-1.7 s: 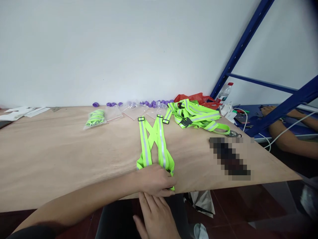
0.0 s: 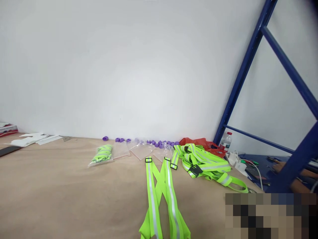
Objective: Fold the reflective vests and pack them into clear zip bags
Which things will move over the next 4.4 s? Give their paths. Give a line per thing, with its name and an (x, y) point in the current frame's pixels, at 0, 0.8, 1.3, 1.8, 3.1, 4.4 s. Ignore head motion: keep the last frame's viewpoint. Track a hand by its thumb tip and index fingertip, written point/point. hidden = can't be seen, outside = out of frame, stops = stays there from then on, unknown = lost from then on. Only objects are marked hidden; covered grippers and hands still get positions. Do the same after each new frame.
neon green reflective strap vest: hidden hidden (158, 233) (159, 218) (160, 215) (160, 196)

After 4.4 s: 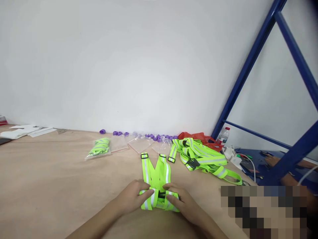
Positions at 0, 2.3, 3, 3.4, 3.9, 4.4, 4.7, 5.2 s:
neon green reflective strap vest: (158, 188) (158, 182) (156, 180) stops

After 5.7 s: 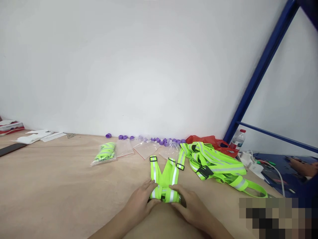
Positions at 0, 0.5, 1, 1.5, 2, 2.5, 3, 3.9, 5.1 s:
neon green reflective strap vest: (164, 187) (165, 185) (165, 186) (165, 184) (163, 187) (164, 190) (162, 192) (162, 197) (162, 203)
left hand: (158, 200)/(159, 186) (156, 191)/(157, 185) (157, 190)/(158, 186) (154, 184)/(157, 180) (156, 186)/(158, 185) (154, 182)/(156, 188) (154, 183)/(154, 185) (155, 189)/(158, 191) (157, 193)/(161, 188)
right hand: (174, 202)/(169, 188) (173, 197)/(169, 185) (176, 198)/(168, 185) (175, 191)/(169, 186) (175, 190)/(170, 186) (175, 188)/(170, 184) (173, 191)/(168, 183) (167, 212)/(159, 192) (161, 225)/(160, 201)

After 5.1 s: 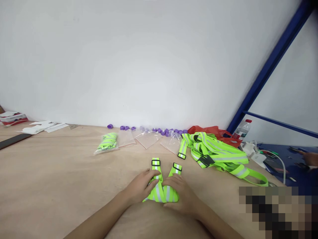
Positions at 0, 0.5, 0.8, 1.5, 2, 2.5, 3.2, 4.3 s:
left hand: (158, 180)/(162, 175) (165, 207)/(168, 182) (164, 210)/(169, 179) (166, 201)/(169, 180) (167, 198)/(166, 187) (168, 199)/(167, 187) (168, 200)/(166, 187) (167, 199)/(170, 184)
right hand: (162, 208)/(161, 187) (164, 203)/(162, 183) (164, 204)/(162, 183) (168, 191)/(165, 175) (169, 182)/(171, 180) (170, 178)/(171, 179) (174, 172)/(175, 176) (176, 172)/(176, 182)

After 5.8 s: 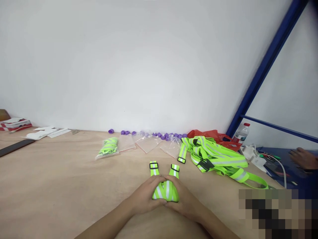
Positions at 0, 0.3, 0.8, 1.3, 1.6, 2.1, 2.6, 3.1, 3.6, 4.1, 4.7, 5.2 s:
left hand: (166, 204)/(168, 180) (163, 199)/(165, 176) (158, 205)/(163, 182) (163, 210)/(162, 174) (168, 210)/(169, 177) (165, 195)/(166, 180) (164, 195)/(167, 178) (164, 189)/(162, 186) (162, 185)/(160, 183) (157, 176)/(155, 162) (155, 175)/(154, 175) (157, 178)/(157, 175)
right hand: (166, 203)/(162, 177) (165, 201)/(163, 178) (169, 198)/(165, 180) (168, 197)/(166, 180) (166, 198)/(163, 183) (168, 192)/(169, 179) (167, 194)/(167, 177) (167, 193)/(168, 182) (169, 187)/(168, 180) (169, 181)/(167, 174) (169, 181)/(166, 173) (170, 184)/(166, 178)

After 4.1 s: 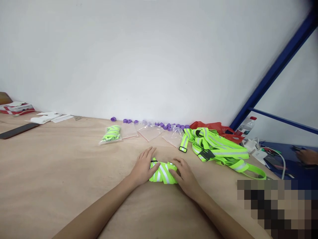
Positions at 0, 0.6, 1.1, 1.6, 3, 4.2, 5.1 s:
neon green reflective strap vest: (163, 173) (163, 173) (165, 173) (168, 181) (165, 175) (170, 178) (176, 186)
left hand: (159, 162)/(157, 150) (157, 162)/(157, 162) (159, 164)/(159, 162) (166, 173)/(168, 169) (168, 175)/(169, 168) (165, 171)/(166, 165) (170, 179)/(174, 177)
right hand: (171, 168)/(169, 162) (171, 168)/(167, 161) (172, 170)/(168, 165) (162, 182)/(164, 165) (165, 182)/(162, 164) (178, 180)/(170, 169) (173, 172)/(170, 170)

